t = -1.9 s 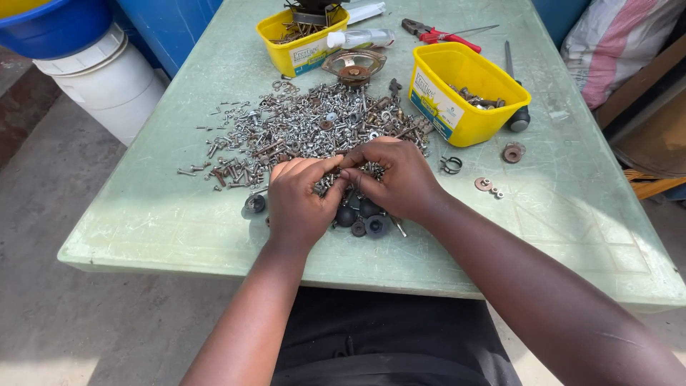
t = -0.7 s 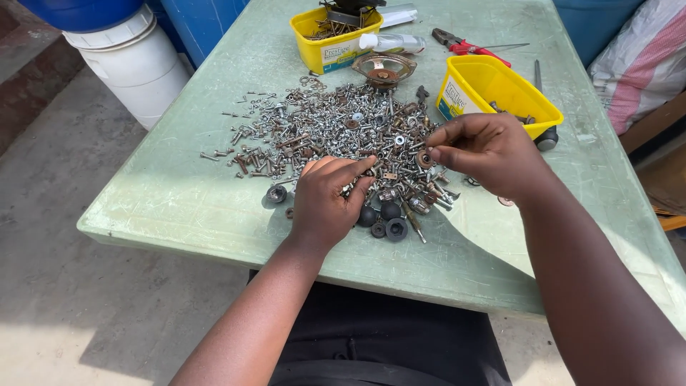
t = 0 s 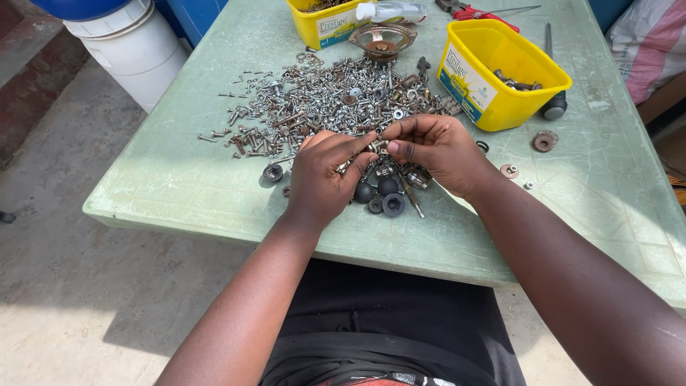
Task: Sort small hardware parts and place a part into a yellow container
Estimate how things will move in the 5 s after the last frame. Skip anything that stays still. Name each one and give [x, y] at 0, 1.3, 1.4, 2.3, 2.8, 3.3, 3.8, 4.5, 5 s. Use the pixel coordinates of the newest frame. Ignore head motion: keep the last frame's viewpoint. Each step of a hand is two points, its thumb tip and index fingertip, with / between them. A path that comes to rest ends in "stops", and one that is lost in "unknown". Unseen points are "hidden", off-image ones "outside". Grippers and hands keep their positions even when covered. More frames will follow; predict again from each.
right hand: [387, 149]/[386, 135] [389, 150]/[387, 139] [389, 148]/[386, 141] [379, 159]/[383, 137] [397, 125]/[389, 160] [381, 153]/[381, 138] [380, 149]/[377, 144] stops

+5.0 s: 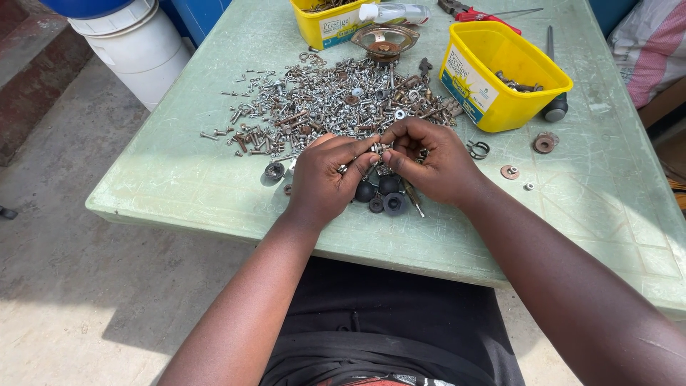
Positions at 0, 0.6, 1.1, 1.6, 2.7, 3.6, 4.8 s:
right hand: [383, 153]/[383, 143] [395, 135]/[387, 164] [387, 145]/[382, 157] [391, 136]/[381, 147] [393, 148]/[389, 137] [391, 146]/[386, 147] [390, 140]/[386, 151]

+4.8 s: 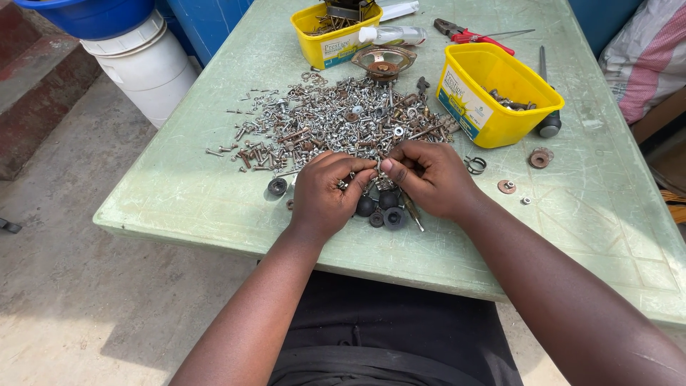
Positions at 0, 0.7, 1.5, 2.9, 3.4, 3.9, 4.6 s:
right hand: [386, 155]/[384, 165] [385, 177]/[385, 167] [389, 156]/[387, 180] [388, 163]/[381, 176] [385, 167]/[382, 168] [393, 158]/[391, 147] [478, 103]/[472, 93]

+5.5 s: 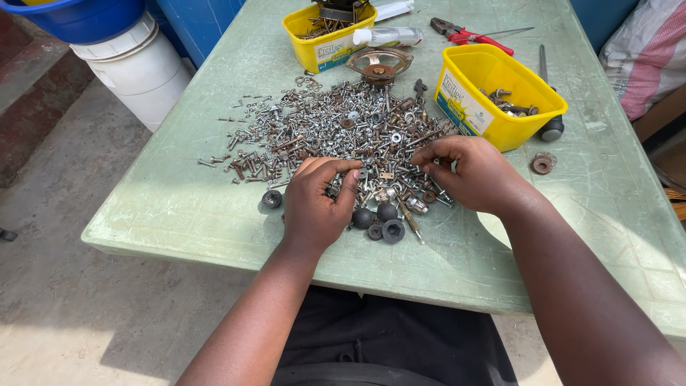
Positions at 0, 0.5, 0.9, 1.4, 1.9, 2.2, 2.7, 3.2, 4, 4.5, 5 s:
handful of small screws and nuts: [333, 190] [330, 186] [329, 184] [328, 178] [337, 179] [336, 177] [336, 178] [364, 191] [356, 192] [355, 189] hidden
left hand: [352, 169]/[361, 165] [348, 164]/[358, 160] [345, 163]/[356, 157] [344, 159]/[356, 155] [352, 161]/[364, 156] [350, 159]/[362, 154] [353, 160]/[363, 154] [390, 183]/[390, 169] [385, 183]/[385, 177] [386, 183]/[380, 177] [347, 153]/[354, 151]
right hand: [428, 166]/[417, 163] [408, 178]/[410, 174] [408, 170]/[406, 164] [420, 176]/[412, 176] [407, 184]/[407, 178] [406, 187]/[403, 178] [414, 192]/[407, 182] [404, 176]/[402, 165] [479, 130]/[475, 117] [522, 121]/[519, 119] [461, 157]/[456, 156]

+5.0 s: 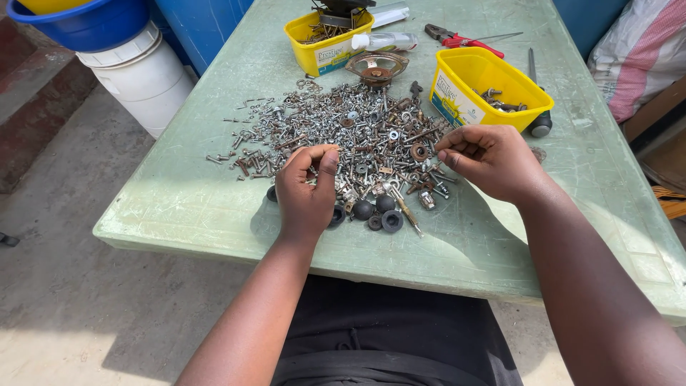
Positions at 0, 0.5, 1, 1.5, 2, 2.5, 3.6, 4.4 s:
small thin screw: hidden [302, 144] [293, 140] [295, 146] [263, 137] [236, 146] [256, 159] [260, 167]
left hand: [332, 153]/[338, 151] [299, 148]/[302, 146] [286, 148]/[286, 140] [295, 153]/[293, 142] [263, 144]/[260, 133] [237, 153]/[233, 140] [254, 161]/[253, 154] [259, 171]/[260, 161]
right hand: [441, 156]/[436, 156] [430, 162]/[425, 146] [386, 154]/[381, 142] [336, 172]/[337, 169] [336, 158]/[336, 154] [308, 124]/[304, 121] [328, 120]/[324, 118] [334, 153]/[328, 147]

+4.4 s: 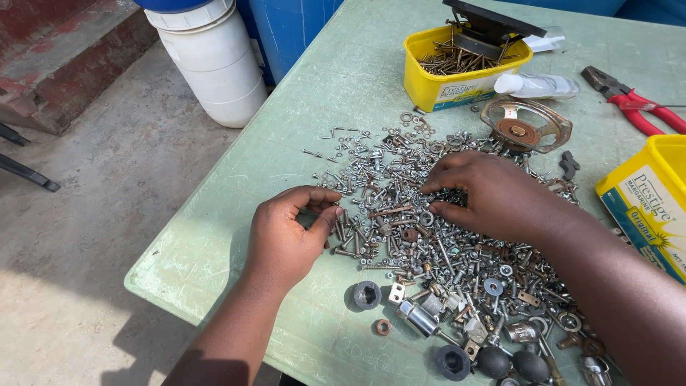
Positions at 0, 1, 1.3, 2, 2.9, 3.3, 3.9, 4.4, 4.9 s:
small thin screw: [337, 205] [325, 186] [313, 179] [323, 186] [321, 201] [317, 200] [331, 192] [346, 189] [465, 222]
small silver nut: hidden hidden hidden hidden hidden [364, 206] [373, 197] [468, 233] [505, 219]
left hand: [333, 208]/[339, 198] [322, 188]/[320, 189] [309, 181]/[310, 180] [322, 192]/[322, 179] [322, 202]/[329, 191] [322, 203]/[327, 192] [331, 196]/[330, 186] [351, 193]/[350, 179] [462, 229]/[464, 209]
right hand: [430, 205]/[421, 193] [439, 216]/[428, 200] [440, 215]/[428, 200] [439, 213]/[421, 199] [356, 209]/[354, 204] [368, 212]/[365, 203] [372, 197]/[379, 192] [474, 245]/[473, 232] [509, 226]/[509, 211]

